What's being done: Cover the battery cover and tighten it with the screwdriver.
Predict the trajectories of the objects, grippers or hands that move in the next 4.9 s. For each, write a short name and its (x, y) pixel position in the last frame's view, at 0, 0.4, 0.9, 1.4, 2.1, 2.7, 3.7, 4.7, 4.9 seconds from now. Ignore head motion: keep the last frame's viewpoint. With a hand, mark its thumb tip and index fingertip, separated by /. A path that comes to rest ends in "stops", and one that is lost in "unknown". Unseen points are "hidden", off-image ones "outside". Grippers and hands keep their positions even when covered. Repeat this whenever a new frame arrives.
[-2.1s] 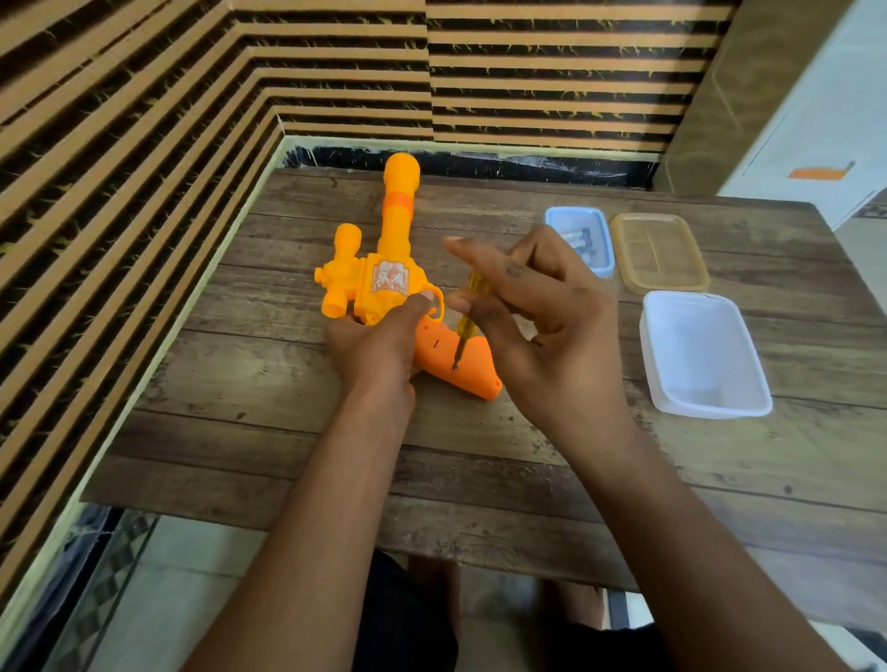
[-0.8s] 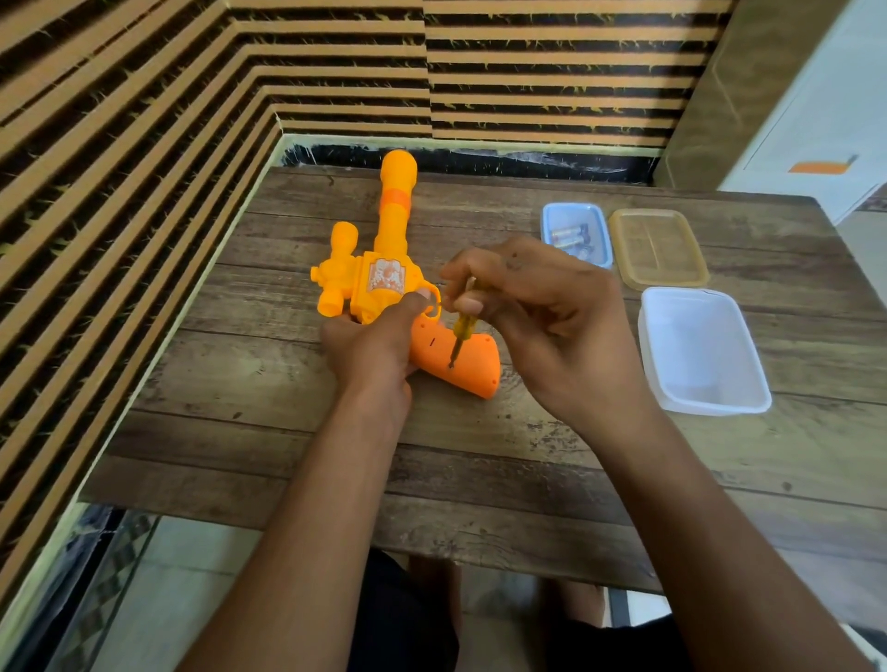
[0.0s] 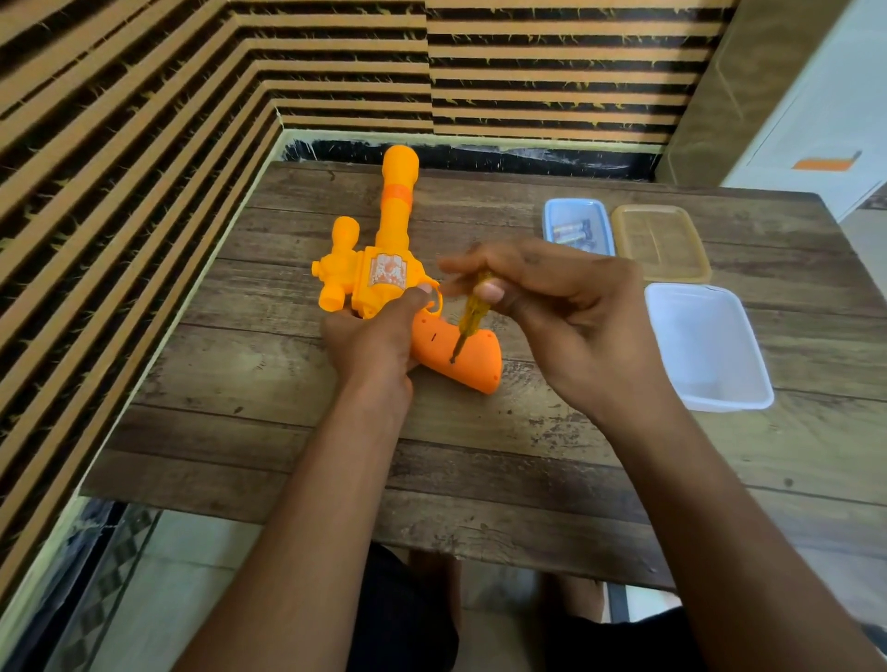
yellow screwdriver: (473, 313) (465, 314) (460, 318) (465, 313) (464, 317) (455, 314) (455, 320) (444, 312) (441, 312)
left hand: (437, 288)/(395, 273) (433, 287)/(390, 273) (432, 291)/(392, 275) (429, 288)/(389, 273) (427, 291)/(391, 277) (426, 296)/(390, 275) (431, 291)/(395, 278) (428, 294)/(405, 266) (423, 304)/(404, 285)
right hand: (485, 281)/(466, 266) (481, 286)/(442, 264) (466, 289)/(446, 267) (462, 283)/(464, 259) (449, 294)/(457, 271) (451, 286)/(447, 266) (468, 295)/(443, 277) (449, 292)/(428, 261) (455, 303)/(424, 264)

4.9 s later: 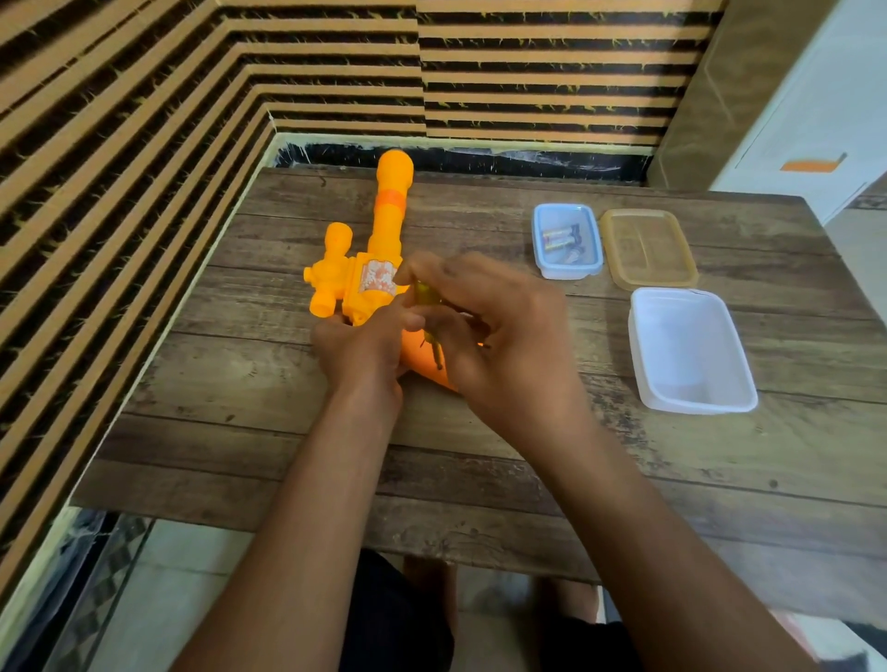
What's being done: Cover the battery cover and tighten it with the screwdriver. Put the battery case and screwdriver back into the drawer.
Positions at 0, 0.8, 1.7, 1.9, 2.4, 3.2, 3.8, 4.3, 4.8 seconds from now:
orange and yellow toy gun: (381, 281) (381, 280) (381, 280) (383, 279) (361, 296) (356, 302) stops
yellow screwdriver: (430, 319) (437, 319) (495, 270) (456, 297) (460, 291) (487, 300) stops
white plastic container: (692, 351) (692, 351) (692, 351) (692, 351) (692, 351) (692, 351) (674, 352) (610, 346) (600, 343)
translucent tan lid: (649, 248) (649, 248) (649, 248) (649, 248) (649, 248) (649, 248) (649, 248) (649, 248) (658, 292)
left hand: (413, 311)/(393, 292) (419, 303)/(388, 286) (419, 295)/(381, 286) (410, 294)/(383, 293) (382, 300)/(355, 347) (353, 277)/(333, 309) (612, 327)/(593, 323) (557, 334)/(548, 328) (545, 325)/(542, 327)
right hand: (443, 310)/(411, 272) (462, 305)/(425, 265) (518, 271)/(506, 249) (492, 292)/(458, 282) (499, 354)/(449, 339) (512, 313)/(482, 293) (700, 307)/(712, 289) (670, 286)/(668, 254) (630, 316)/(675, 295)

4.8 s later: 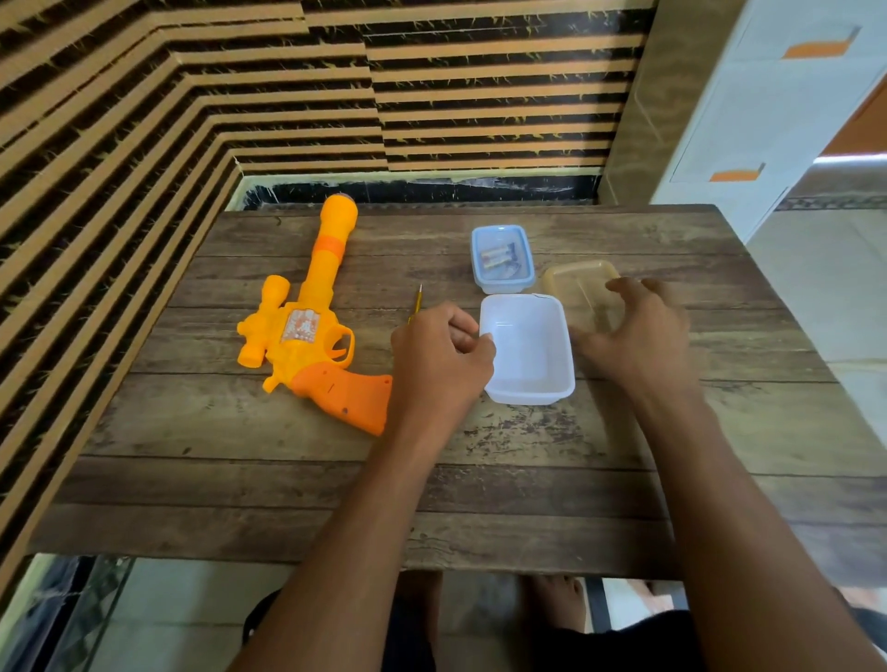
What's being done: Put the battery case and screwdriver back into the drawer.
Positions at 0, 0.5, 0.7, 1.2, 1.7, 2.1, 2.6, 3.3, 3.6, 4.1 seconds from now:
yellow screwdriver: (416, 306) (416, 306) (416, 306) (416, 306) (416, 306) (416, 306) (416, 306) (417, 282) (418, 275) (441, 344)
white plastic container: (527, 349) (521, 336) (518, 332) (525, 349) (529, 353) (513, 347) (524, 332) (546, 330) (544, 331) (522, 327)
translucent tan lid: (588, 299) (592, 293) (577, 291) (581, 299) (530, 344) (513, 343) (525, 327) (540, 326) (538, 327) (518, 321)
left hand: (483, 337)/(479, 340) (477, 337)/(473, 341) (476, 339)/(472, 340) (481, 341)/(474, 343) (492, 326)/(478, 341) (472, 313)/(467, 354) (477, 269)/(500, 292) (419, 311)/(400, 304) (404, 308)/(402, 298) (498, 302)/(495, 321)
right hand: (562, 323)/(604, 301) (571, 314)/(621, 275) (562, 312)/(601, 281) (561, 319)/(601, 287) (539, 329)/(565, 314) (528, 325)/(549, 321) (571, 252)/(555, 338) (585, 252)/(577, 336) (575, 254)/(589, 333) (569, 234)/(565, 330)

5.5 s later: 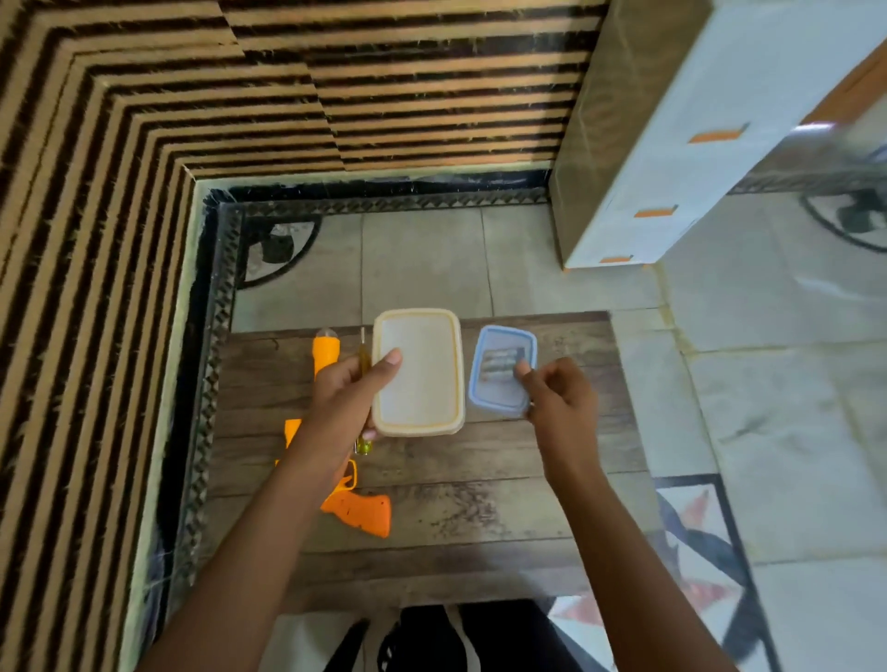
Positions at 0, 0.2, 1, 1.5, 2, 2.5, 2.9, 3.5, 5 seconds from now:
yellow screwdriver: (364, 388) (359, 358) outside hidden hidden outside outside outside outside
white plastic container: (417, 374) (433, 348) outside outside hidden outside outside outside outside
translucent tan lid: (417, 371) (433, 344) outside outside hidden outside outside outside outside
small blue battery case: (502, 369) (560, 335) hidden hidden hidden outside outside outside outside
left hand: (394, 357)/(395, 383) (406, 322)/(404, 359) outside unknown
right hand: (521, 365)/(534, 387) (589, 333)/(602, 347) unknown

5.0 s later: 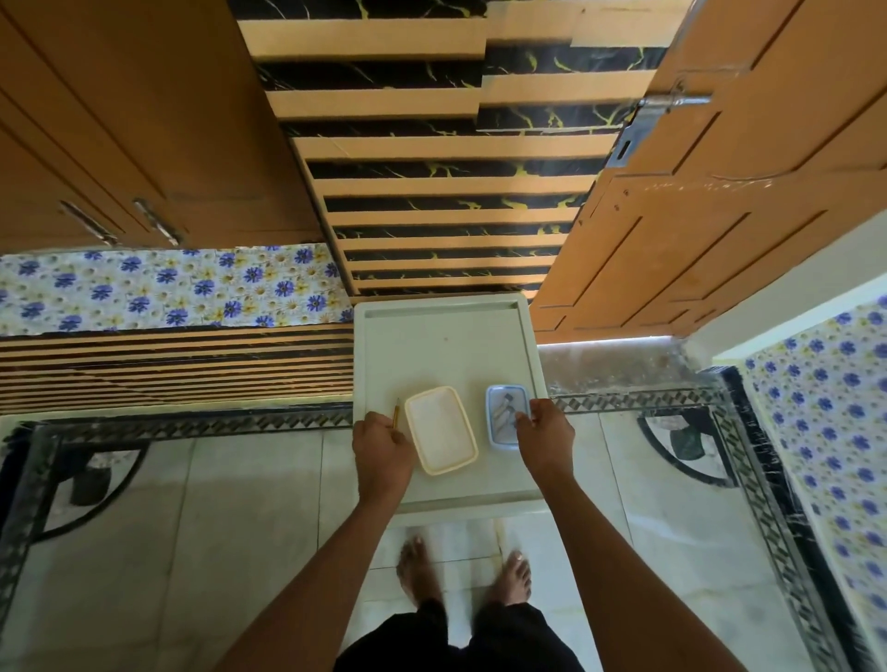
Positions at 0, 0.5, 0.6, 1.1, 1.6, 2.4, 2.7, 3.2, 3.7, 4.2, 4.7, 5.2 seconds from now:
white plastic container: (441, 431) (441, 431) (441, 431) (441, 431) (441, 431) (441, 431) (441, 431) (441, 431) (441, 431) (453, 427) (496, 573) (468, 563)
translucent tan lid: (441, 430) (441, 430) (441, 430) (441, 430) (441, 430) (441, 430) (441, 430) (441, 430) (441, 430) (453, 426) (496, 571) (468, 561)
small blue battery case: (507, 416) (508, 415) (508, 415) (508, 415) (508, 415) (508, 415) (508, 415) (508, 415) (508, 415) (510, 430) (553, 554) (516, 562)
white drawer flap with orange handle: (456, 517) (456, 517) (456, 517) (456, 517) (462, 513) (462, 550) (472, 587) (457, 537) (463, 542) stops
left hand: (390, 440)/(393, 434) (398, 439)/(387, 444) (393, 453)/(382, 449) (417, 521)/(389, 486) (415, 518)/(386, 484) (413, 523)/(386, 487) (413, 526)/(386, 488) (408, 525)/(388, 490) (425, 480)/(414, 459) (435, 449)/(415, 417) (469, 601)/(467, 567) (446, 585)/(438, 562)
right hand: (524, 416)/(525, 414) (533, 461)/(545, 450) (537, 473)/(547, 462) (527, 563)/(526, 544) (466, 560)/(459, 520) (478, 627)/(470, 592) outside/(494, 664) (489, 550)/(484, 536) (510, 473)/(529, 466) (530, 443)/(536, 444) (580, 583)/(580, 584) (538, 581)/(540, 581)

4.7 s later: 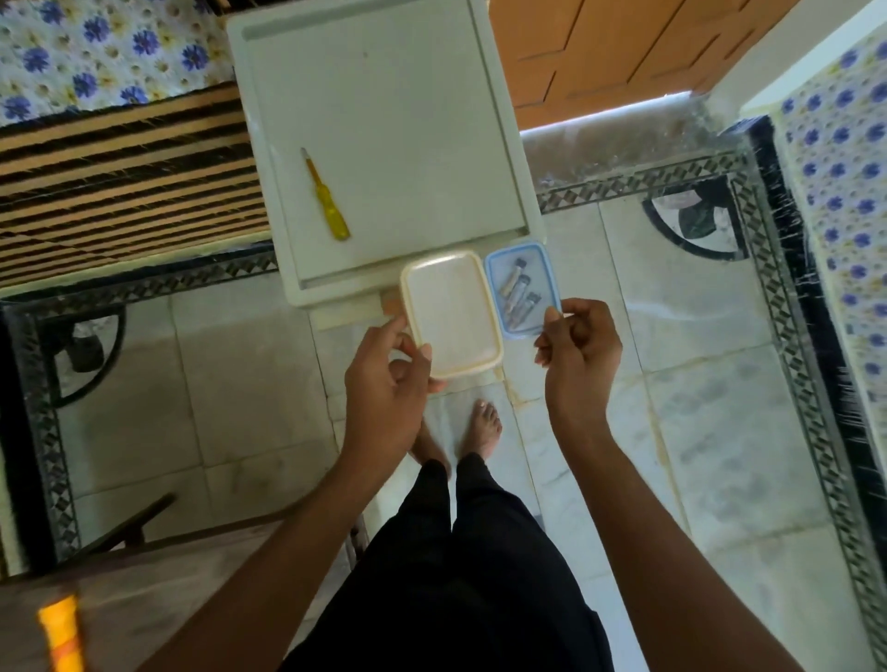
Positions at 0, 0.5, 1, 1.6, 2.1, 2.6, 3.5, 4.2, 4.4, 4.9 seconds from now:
yellow screwdriver: (326, 197) (326, 197) (326, 197) (326, 197) (326, 197) (321, 186) (382, 332) hidden hidden hidden
white plastic container: (452, 314) (440, 336) hidden hidden hidden hidden hidden hidden hidden hidden
translucent tan lid: (452, 313) (440, 334) hidden hidden hidden hidden hidden hidden hidden hidden
small blue battery case: (523, 290) (492, 325) hidden hidden hidden hidden hidden hidden hidden hidden
left hand: (422, 347)/(415, 313) (418, 358)/(409, 340) (398, 349)/(400, 343) (413, 349)/(405, 341) (367, 291)/(366, 278) (327, 181)/(305, 185) (380, 333)/(377, 336) unknown
right hand: (555, 313)/(556, 316) (517, 339)/(519, 340) (495, 297)/(495, 287) (488, 309)/(489, 306) (461, 295)/(456, 290) (431, 247)/(431, 236) (419, 273)/(432, 230) (418, 272)/(433, 229) (417, 273)/(432, 230) (421, 279)/(427, 243)

